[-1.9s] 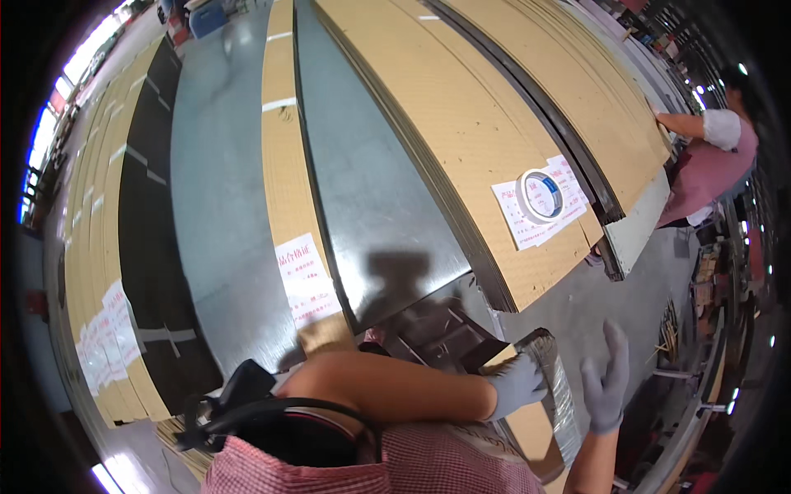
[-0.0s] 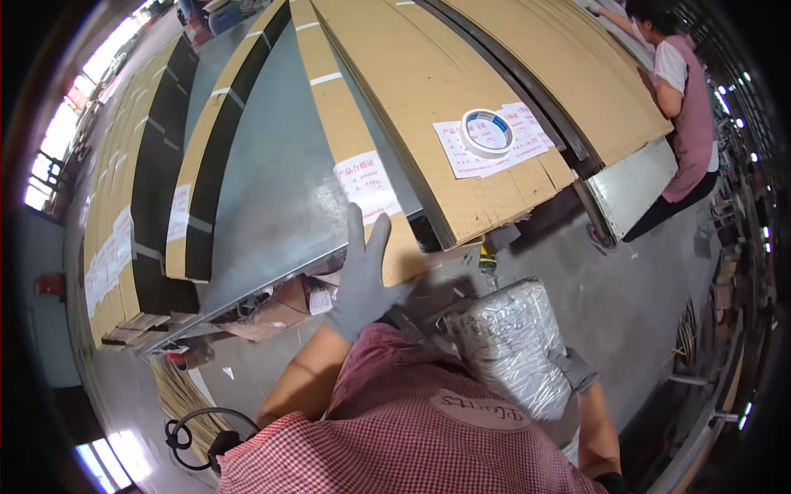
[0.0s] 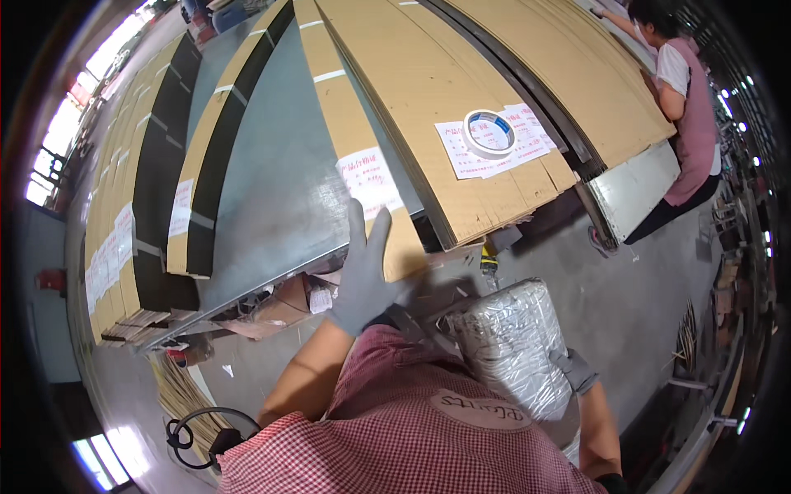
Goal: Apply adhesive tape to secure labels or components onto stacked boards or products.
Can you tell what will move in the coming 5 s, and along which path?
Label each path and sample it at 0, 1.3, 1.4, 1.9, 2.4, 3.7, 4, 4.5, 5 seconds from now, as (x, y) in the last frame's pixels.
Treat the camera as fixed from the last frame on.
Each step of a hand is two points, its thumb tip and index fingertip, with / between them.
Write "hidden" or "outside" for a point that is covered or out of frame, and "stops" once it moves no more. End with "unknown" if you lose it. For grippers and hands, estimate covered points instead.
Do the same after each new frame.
white tape roll with blue core label: (489, 135) (425, 224) (430, 221) (433, 219) (421, 216) (542, 314) (544, 313) hidden hidden
taped bundle of cardboard strips: (346, 127) (353, 86) stops
labeled bundle of cardboard strips: (404, 99) (408, 87) (413, 84) (424, 90) (428, 96) (454, 192) (454, 192) (454, 192) (458, 211)
left hand: (409, 273)/(375, 209) (432, 205)/(424, 186) (438, 199)/(432, 184) (448, 202)/(443, 192) (434, 196)/(432, 194) (533, 294)/(527, 287) (452, 356)/(452, 344) (463, 303)/(471, 300) (472, 294)/(476, 282)
right hand: (548, 356)/(544, 352) (462, 245)/(484, 217) (513, 241)/(472, 226) (497, 242)/(457, 222) (505, 246)/(460, 214) (558, 351)/(552, 340) (544, 317)/(537, 307) (480, 296)/(493, 239) (479, 291)/(487, 242)

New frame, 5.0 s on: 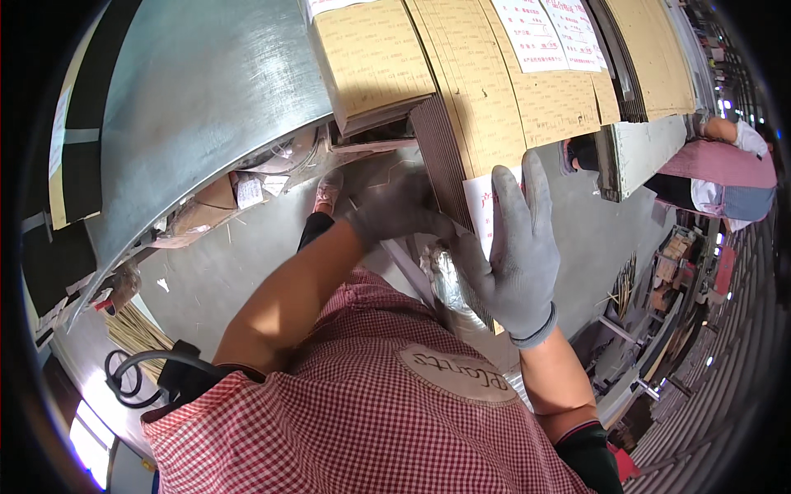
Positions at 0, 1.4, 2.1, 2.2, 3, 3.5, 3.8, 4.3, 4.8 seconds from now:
white tape roll with blue core label: hidden (561, 203) (543, 225) (540, 228) (549, 253) (572, 218) (521, 345) (500, 314) (479, 284)
labeled bundle of cardboard strips: (470, 111) (494, 139) (479, 124) (479, 124) (479, 124) (474, 224) (479, 253) (479, 253) (471, 246)
left hand: (450, 225)/(455, 205) (527, 372)/(531, 367) (431, 237)/(436, 229) (429, 230)/(434, 224) (514, 265)/(519, 233) (509, 338)/(525, 324) (446, 361)/(436, 340) (438, 235)/(444, 225) (537, 266)/(523, 245)
right hand: (469, 234)/(504, 171) (568, 226)/(564, 210) (504, 218)/(493, 203) (515, 223)/(531, 172) (564, 283)/(566, 254) (564, 253)/(564, 237) (552, 345)/(541, 322) (483, 237)/(490, 190) (506, 255)/(519, 234)

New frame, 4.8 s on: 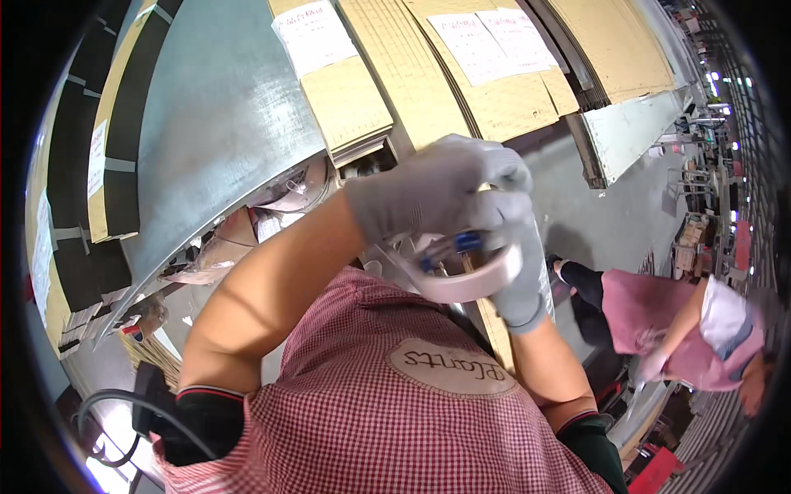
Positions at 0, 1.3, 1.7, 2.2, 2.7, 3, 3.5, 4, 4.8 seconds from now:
white tape roll with blue core label: (460, 262) (523, 226) (539, 214) hidden hidden hidden hidden (465, 267) (564, 152)
taped bundle of cardboard strips: (315, 37) (315, 37) (315, 37) (315, 37) (315, 37) (315, 37) (315, 37) (315, 37) (329, 54)
labeled bundle of cardboard strips: (460, 241) (506, 307) (506, 310) (506, 310) (506, 310) (504, 316) (497, 320) (492, 335) (491, 288)
left hand: (507, 237)/(494, 224) (484, 274)/(443, 283) (481, 269)/(452, 264) (442, 243)/(435, 246) (443, 248)/(438, 251) (455, 247)/(447, 245) (445, 238)/(442, 231) (516, 238)/(498, 224) (411, 109)/(421, 88)
right hand: (484, 238)/(493, 218) (531, 245)/(512, 242) (543, 251)/(538, 238) (484, 216)/(473, 210) (485, 232)/(497, 185) (460, 250)/(472, 193) (460, 247)/(471, 191) (476, 247)/(491, 213) (557, 178)/(565, 175)

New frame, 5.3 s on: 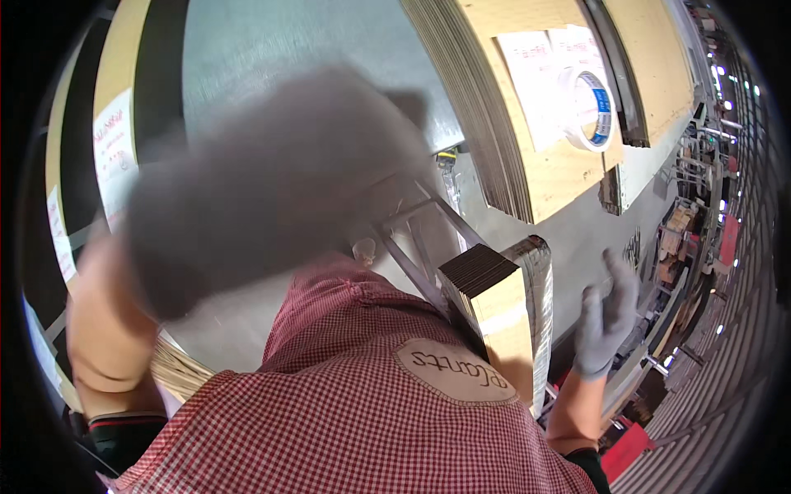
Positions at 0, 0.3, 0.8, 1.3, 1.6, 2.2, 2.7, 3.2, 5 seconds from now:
white tape roll with blue core label: (587, 110) (587, 110) (587, 110) (587, 110) (587, 110) (568, 68) (483, 207) (482, 196) hidden
labeled bundle of cardboard strips: (504, 343) (490, 353) (341, 60) outside outside stops
labeled bundle of cardboard strips: (507, 68) (507, 68) (507, 68) (507, 68) (507, 68) (507, 68) outside outside (504, 140)
left hand: (343, 198)/(354, 190) (487, 324)/(504, 312) (150, 28)/(141, 21) (317, 51)/(286, 12) (306, 25)/(270, 9) (532, 58)/(511, 37) (487, 158)/(470, 133) (482, 149)/(468, 129) (468, 241)/(473, 227)
right hand: (582, 289)/(604, 257) (489, 385)/(532, 348) (476, 387)/(517, 363) (521, 291)/(545, 266) (525, 279)/(514, 268) (518, 266)/(547, 215) (510, 216)/(474, 167) (509, 199)/(470, 161) (500, 262)/(536, 209)

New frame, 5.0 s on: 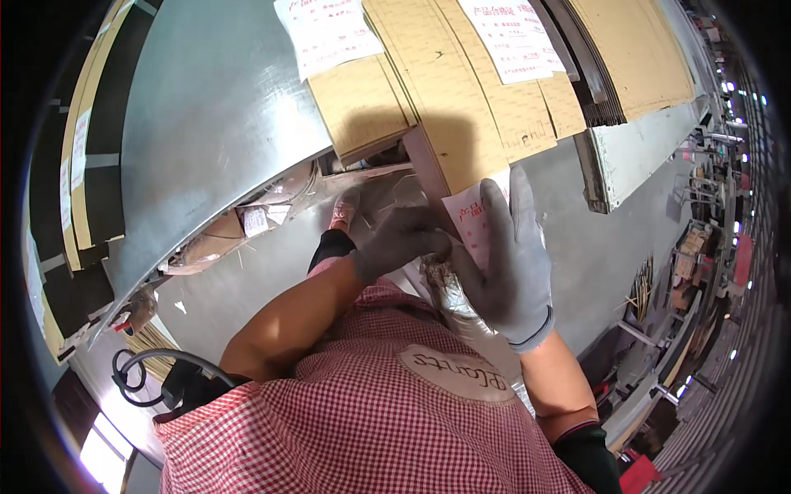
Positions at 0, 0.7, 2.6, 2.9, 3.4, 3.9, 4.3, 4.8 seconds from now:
white tape roll with blue core label: hidden (403, 232) (568, 226) (517, 336) (444, 274) (488, 276) (526, 262) (520, 241)
labeled bundle of cardboard strips: (451, 111) (459, 112) (455, 147) (450, 159) (450, 159) (462, 167) (451, 130) (434, 119)
left hand: (444, 240)/(451, 227) (404, 251)/(399, 241) (468, 298)/(460, 276) (433, 361)/(421, 351) (435, 241)/(439, 233) (475, 298)/(449, 282) (510, 252)/(499, 242) (496, 254)/(515, 209)
right hand: (458, 249)/(492, 184) (466, 239)/(498, 176) (559, 273)/(551, 254) (536, 349)/(526, 331) (499, 236)/(509, 195) (467, 255)/(491, 233) (571, 297)/(571, 258) (507, 246)/(513, 233)

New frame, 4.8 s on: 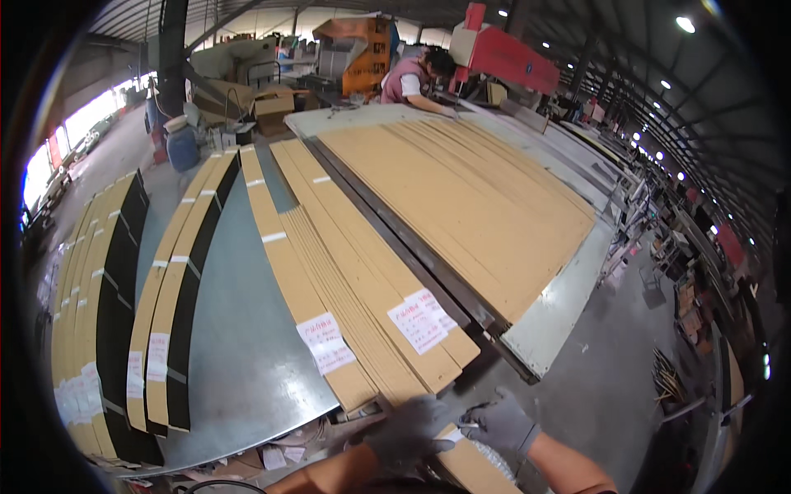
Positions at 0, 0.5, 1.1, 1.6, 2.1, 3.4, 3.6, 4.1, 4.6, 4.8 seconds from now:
white tape roll with blue core label: (470, 427) (471, 424) (472, 421) (480, 412) (499, 385) (467, 428) (465, 431) (460, 441) (456, 445) (454, 447)
labeled bundle of cardboard strips: (395, 377) (397, 381) (438, 420) (453, 448) (453, 448) (453, 448) (461, 449) (442, 454) stops
left hand: (452, 439)/(457, 411) (453, 441)/(463, 413) (445, 460)/(449, 447) (418, 456)/(417, 452) (389, 469)/(384, 467) (454, 448)/(450, 433) (457, 441)/(454, 421) (450, 468)/(436, 472) (414, 444)/(419, 442) (424, 454)/(428, 451)
right hand: (462, 433)/(467, 425) (457, 422)/(462, 418) (482, 429)/(473, 432) (485, 436)/(477, 425) (495, 407)/(491, 398) (476, 443)/(477, 434) (470, 420)/(476, 420) (473, 462)/(464, 456) (439, 429)/(424, 417) (447, 432)/(446, 405)

